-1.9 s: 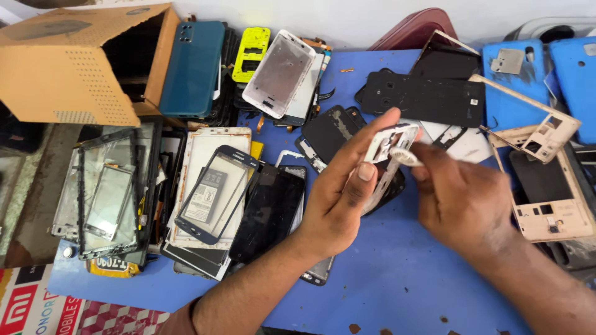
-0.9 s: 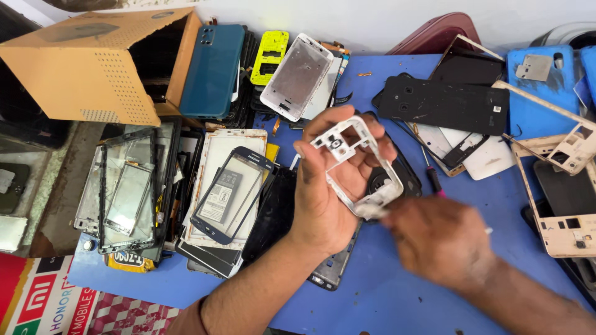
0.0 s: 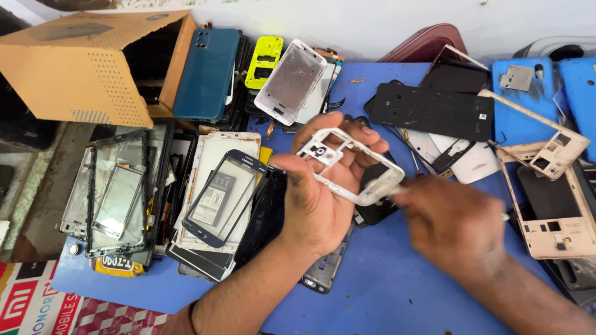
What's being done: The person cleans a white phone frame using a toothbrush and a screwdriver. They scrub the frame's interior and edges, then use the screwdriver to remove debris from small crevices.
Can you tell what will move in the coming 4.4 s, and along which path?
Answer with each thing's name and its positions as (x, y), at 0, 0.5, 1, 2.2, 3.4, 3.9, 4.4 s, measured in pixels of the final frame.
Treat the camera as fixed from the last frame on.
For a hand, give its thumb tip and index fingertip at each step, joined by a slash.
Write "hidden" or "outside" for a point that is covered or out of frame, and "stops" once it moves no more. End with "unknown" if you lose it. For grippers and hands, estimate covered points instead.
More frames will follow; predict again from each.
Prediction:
white phone frame: (350, 167) (346, 173) (352, 178) (341, 182) (345, 174) stops
green and white toothbrush: (400, 192) (397, 198) (414, 187) (400, 198) (401, 187) (389, 205) (395, 201)
left hand: (278, 163)/(336, 126) (290, 170)/(343, 130) (304, 172)/(361, 141) (291, 191)/(350, 149) (305, 152)/(341, 125) (333, 175)/(356, 135) (333, 167)/(356, 139)
right hand: (407, 200)/(403, 199) (397, 201)/(406, 190) (401, 195)/(407, 185) (400, 202)/(406, 199) (396, 194)/(412, 191) (390, 208)/(405, 208) (391, 207)/(412, 208)

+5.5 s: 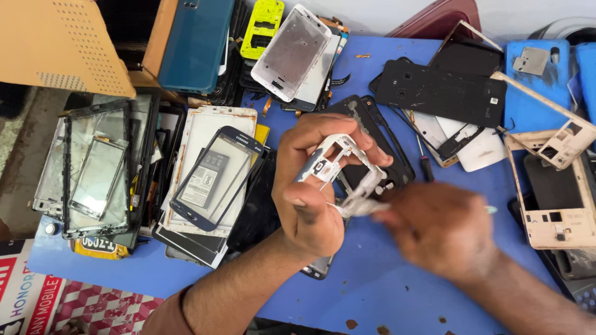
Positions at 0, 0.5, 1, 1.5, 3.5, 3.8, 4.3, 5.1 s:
white phone frame: (342, 175) (335, 171) (361, 191) (383, 204) (372, 144) (452, 158) (438, 148) (440, 174)
green and white toothbrush: (384, 207) (385, 211) (406, 190) (429, 168) (502, 185) (467, 183) (477, 132) (478, 124)
left hand: (294, 205)/(343, 127) (257, 155)/(330, 121) (309, 151)/(377, 129) (339, 166)/(394, 156) (384, 172)/(370, 128) (418, 192)/(427, 152) (419, 186)/(427, 163) (415, 185)/(417, 190)
right hand: (374, 217)/(386, 207) (389, 208)/(404, 204) (402, 194)/(418, 180) (411, 174)/(432, 170) (414, 181)/(438, 140) (458, 175)/(448, 154) (481, 150)/(484, 123) (478, 152)/(482, 116)

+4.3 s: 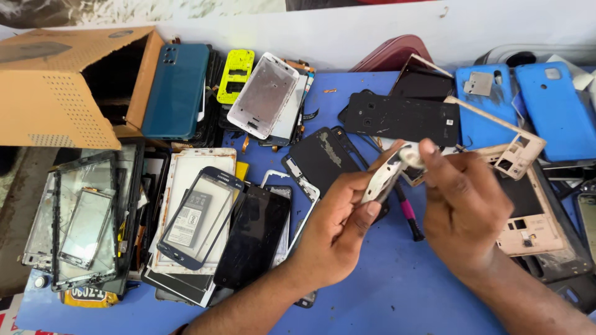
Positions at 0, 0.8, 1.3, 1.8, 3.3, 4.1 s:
white phone frame: (387, 175) (386, 198) (363, 182) (349, 183) (326, 203) (347, 210)
green and white toothbrush: (414, 160) (415, 152) (373, 138) (411, 185) (396, 165) (396, 165)
pink and black screwdriver: (407, 209) (407, 209) (407, 209) (407, 209) (395, 252) (407, 249)
left hand: (374, 209)/(381, 188) (367, 209)/(368, 213) (349, 189)/(350, 176) (339, 176)/(341, 164) (344, 209)/(313, 215) (358, 203)/(361, 178)
right hand: (425, 174)/(418, 153) (425, 175)/(420, 146) (393, 196)/(391, 165) (431, 165)/(425, 154) (392, 239)/(395, 209) (386, 239)/(388, 216)

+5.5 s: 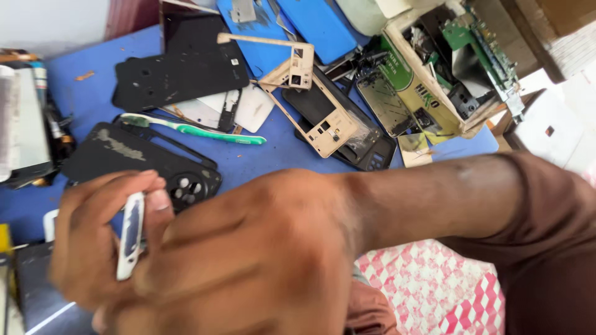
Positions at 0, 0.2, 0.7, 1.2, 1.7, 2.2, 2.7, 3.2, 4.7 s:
white phone frame: (131, 235) (133, 225) (134, 248) (132, 251) (135, 254) (117, 262) (121, 260) (130, 259) (133, 235)
pink and black screwdriver: hidden (265, 299) (207, 269) (246, 262) (238, 292) (247, 270) hidden hidden (245, 218)
left hand: (154, 193)/(145, 188) (151, 189)/(144, 185) (171, 209)/(158, 188) (162, 221)/(128, 208) (156, 228)/(120, 208) (136, 221)/(104, 202) (141, 221)/(105, 205) (155, 220)/(116, 211) (91, 223)/(120, 208)
right hand: (234, 264)/(195, 276) (193, 291)/(158, 292) (223, 274)/(205, 270) (218, 262)/(201, 247) (210, 264)/(204, 253) (223, 258)/(209, 247) (234, 280)/(213, 268) (232, 271)/(223, 260) (224, 199)/(207, 180)

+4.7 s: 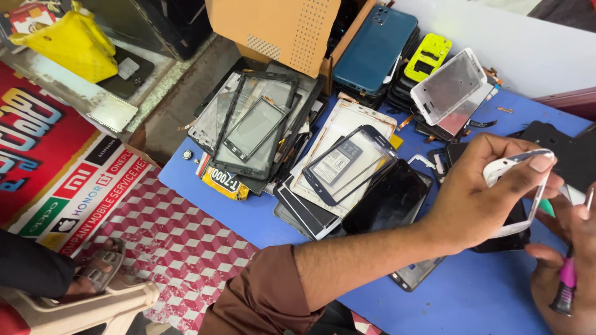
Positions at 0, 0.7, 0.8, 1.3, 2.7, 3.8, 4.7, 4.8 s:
white phone frame: (517, 191) (547, 191) (550, 187) (571, 166) (581, 145) (574, 145) (591, 160) (587, 157)
pink and black screwdriver: (568, 265) (594, 274) (592, 274) outside (579, 282) (585, 285) (585, 296) (582, 296)
left hand: (536, 165)/(523, 171) (557, 152)/(568, 151) (557, 153)/(572, 145) outside/(550, 129) (546, 131)/outside (538, 135)/(589, 131) (548, 158)/outside (541, 150)/outside
right hand: (543, 236)/(576, 216) (553, 243)/(595, 209) (553, 243)/(594, 209) (570, 231)/outside (542, 242)/(573, 233) (542, 244)/(563, 233) (537, 254)/(548, 242) (537, 256)/(546, 242)

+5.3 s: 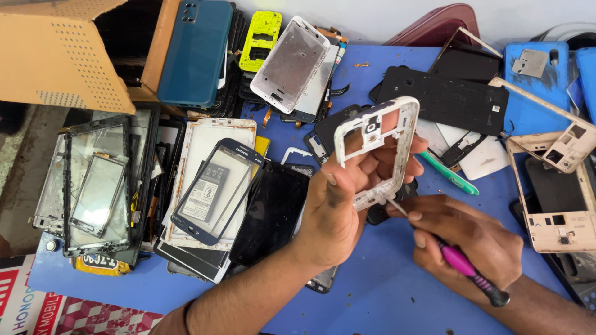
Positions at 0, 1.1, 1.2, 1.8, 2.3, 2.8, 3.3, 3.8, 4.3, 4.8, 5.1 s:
white phone frame: (377, 152) (392, 158) (393, 159) (394, 161) (393, 162) (398, 152) (395, 175) (396, 178) (402, 174) (406, 174) (417, 177)
pink and black screwdriver: (452, 255) (439, 244) (439, 244) (437, 250) (443, 238) (450, 236) (472, 239) (480, 246) (483, 246) (485, 249) (478, 245)
left hand: (326, 179)/(393, 124) (396, 185)/(399, 132) (398, 185)/(399, 136) (404, 181)/(403, 144) (400, 179)/(401, 145) (383, 164)/(400, 151) (377, 163)/(409, 146) (392, 171)/(408, 150) (398, 174)/(407, 157) (403, 178)/(409, 160) (398, 183)/(420, 153)
right hand: (411, 221)/(418, 211) (402, 210)/(414, 198) (402, 210)/(412, 197) (405, 215)/(410, 202) (409, 207)/(416, 196) (409, 200)/(419, 189) (425, 201)/(443, 186) (429, 205)/(448, 188) (428, 208)/(453, 189) (426, 220)/(454, 188) (426, 205)/(450, 186)

